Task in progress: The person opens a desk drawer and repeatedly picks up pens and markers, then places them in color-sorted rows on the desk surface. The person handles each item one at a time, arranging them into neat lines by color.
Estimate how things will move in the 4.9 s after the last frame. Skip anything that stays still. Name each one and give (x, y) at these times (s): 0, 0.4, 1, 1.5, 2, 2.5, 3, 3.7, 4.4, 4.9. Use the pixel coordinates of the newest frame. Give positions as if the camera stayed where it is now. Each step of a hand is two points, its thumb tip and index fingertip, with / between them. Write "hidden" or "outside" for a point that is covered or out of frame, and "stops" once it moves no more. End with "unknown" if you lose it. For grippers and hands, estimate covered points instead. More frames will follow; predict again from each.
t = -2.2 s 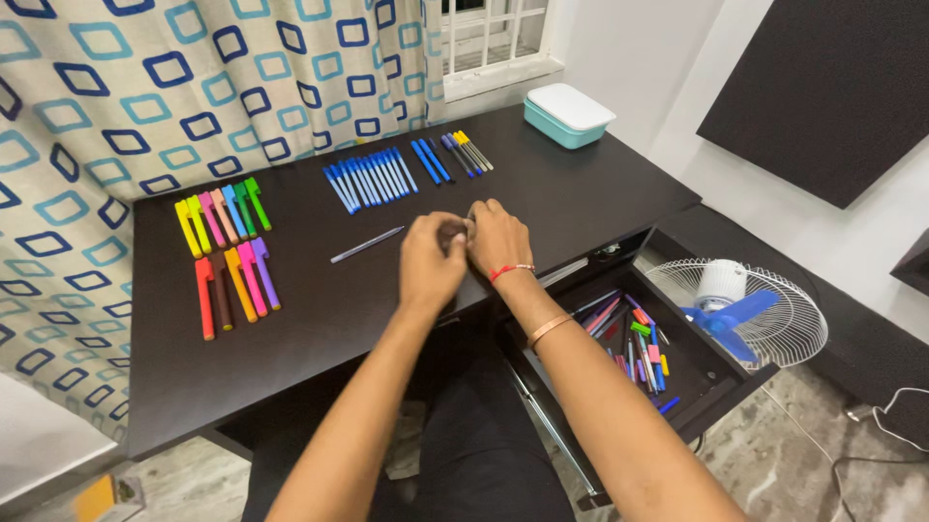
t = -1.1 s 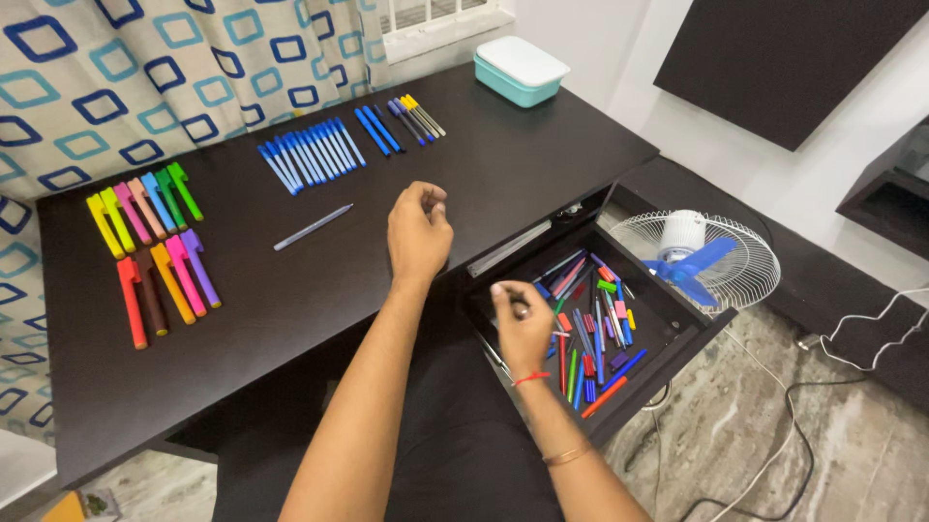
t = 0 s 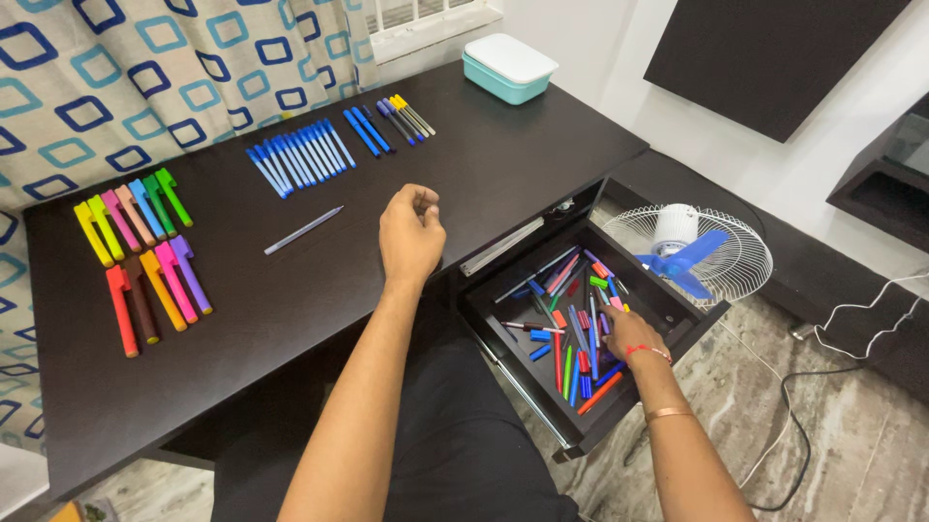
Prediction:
translucent grey-lavender pen: (303, 231) (303, 231) (303, 231) (303, 231) (303, 231) (303, 231) (299, 227) (317, 222) (331, 224) (338, 219)
purple pen cap: hidden hidden (592, 222) (430, 176) (404, 185) (394, 188) (378, 192) (368, 204) (355, 216) (359, 206)
left hand: (432, 207)/(434, 199) (433, 209)/(433, 201) (424, 205)/(421, 195) (411, 208)/(397, 192) (403, 207)/(381, 190) (368, 207)/(358, 197) (294, 228)/(289, 219) (308, 229)/(307, 224) (318, 229)/(320, 223) (329, 230)/(323, 221)
right hand: (604, 342)/(602, 307) (608, 336)/(612, 313) (600, 229)/(592, 211) (433, 176)/(432, 167) (398, 186)/(403, 180) (402, 189)/(400, 176) (390, 195)/(389, 182) (383, 204)/(384, 190) (371, 212)/(370, 200) (377, 202)/(374, 189)

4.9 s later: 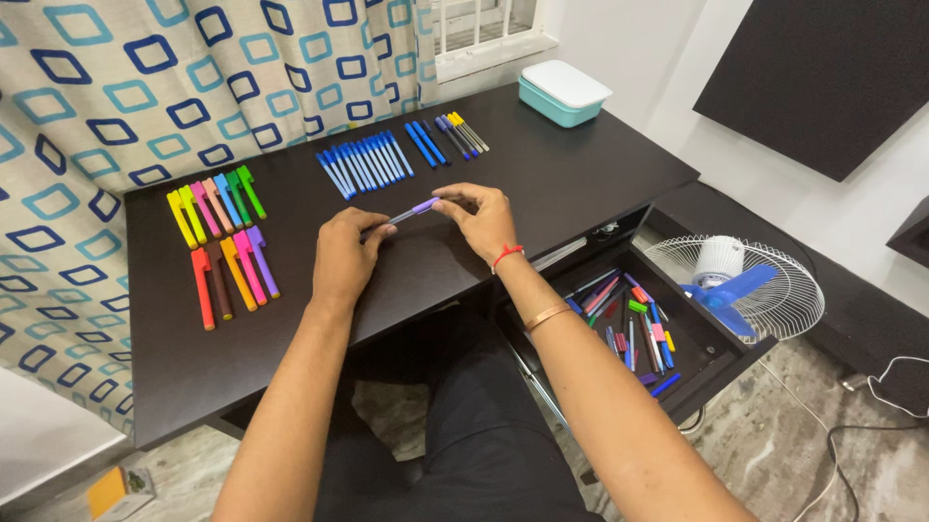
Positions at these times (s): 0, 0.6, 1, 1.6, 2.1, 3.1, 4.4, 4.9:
translucent grey-lavender pen: (401, 218) (408, 216) (401, 185) (466, 140) (478, 114) (478, 128) stops
purple pen cap: (425, 206) (431, 200) (382, 152) (456, 111) (467, 101) (466, 112) stops
left hand: (393, 227)/(387, 218) (399, 225)/(395, 219) (412, 191)/(405, 193) (465, 178)/(445, 175) (468, 185)/(444, 180) (469, 188)/(450, 181) (517, 202)/(510, 201) (526, 212)/(518, 213)
right hand: (436, 205)/(434, 193) (430, 208)/(434, 178) (429, 214)/(432, 201) (475, 170)/(476, 165) (496, 132)/(495, 127) (483, 185)/(488, 174) (515, 256)/(526, 232) (620, 338)/(640, 331)

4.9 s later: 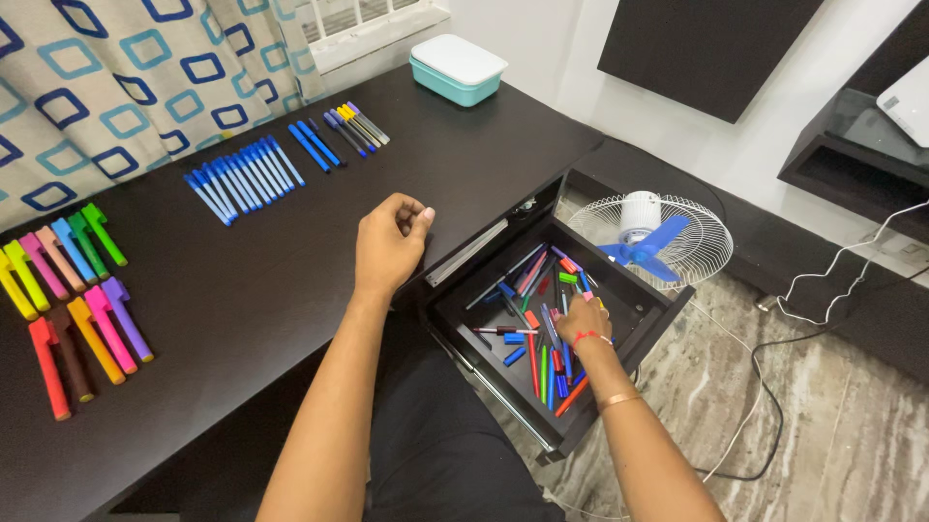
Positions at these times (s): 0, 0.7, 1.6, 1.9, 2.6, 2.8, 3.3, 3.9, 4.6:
uncapped lilac pen: (550, 326) hidden hidden hidden hidden hidden hidden hidden (544, 289)
right hand: (557, 317)/(576, 306) (516, 324)/(518, 302) (536, 325)/(525, 325) (547, 313)/(533, 304) (546, 326)/(533, 295) (549, 311)/(545, 303) (544, 308)/(545, 309) (543, 310)/(547, 296) (543, 290)/(545, 280)

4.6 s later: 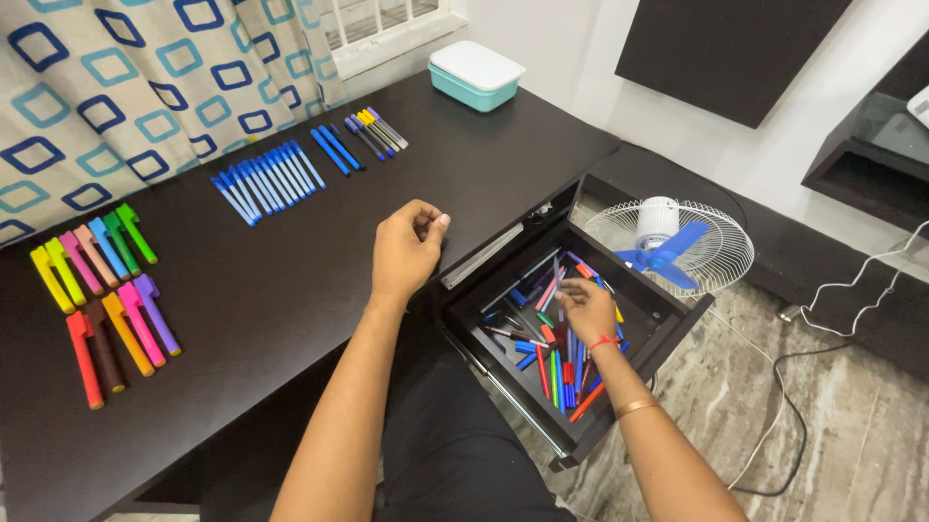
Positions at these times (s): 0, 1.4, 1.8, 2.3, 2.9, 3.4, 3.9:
uncapped lilac pen: (560, 294) (407, 199) (374, 198) (307, 249) (303, 250) (299, 258) (299, 258)
left hand: (446, 218)/(440, 220) (400, 194)/(402, 196) (364, 200)/(364, 199) (308, 249)/(306, 243) (297, 242)/(290, 235) (410, 196)/(407, 188) (444, 208)/(429, 196)
right hand: (559, 295)/(561, 286) (420, 203)/(416, 193) (385, 205)/(397, 204) (385, 206)/(395, 206) (384, 205)/(395, 206) (407, 195)/(405, 191) (484, 243)/(486, 241)

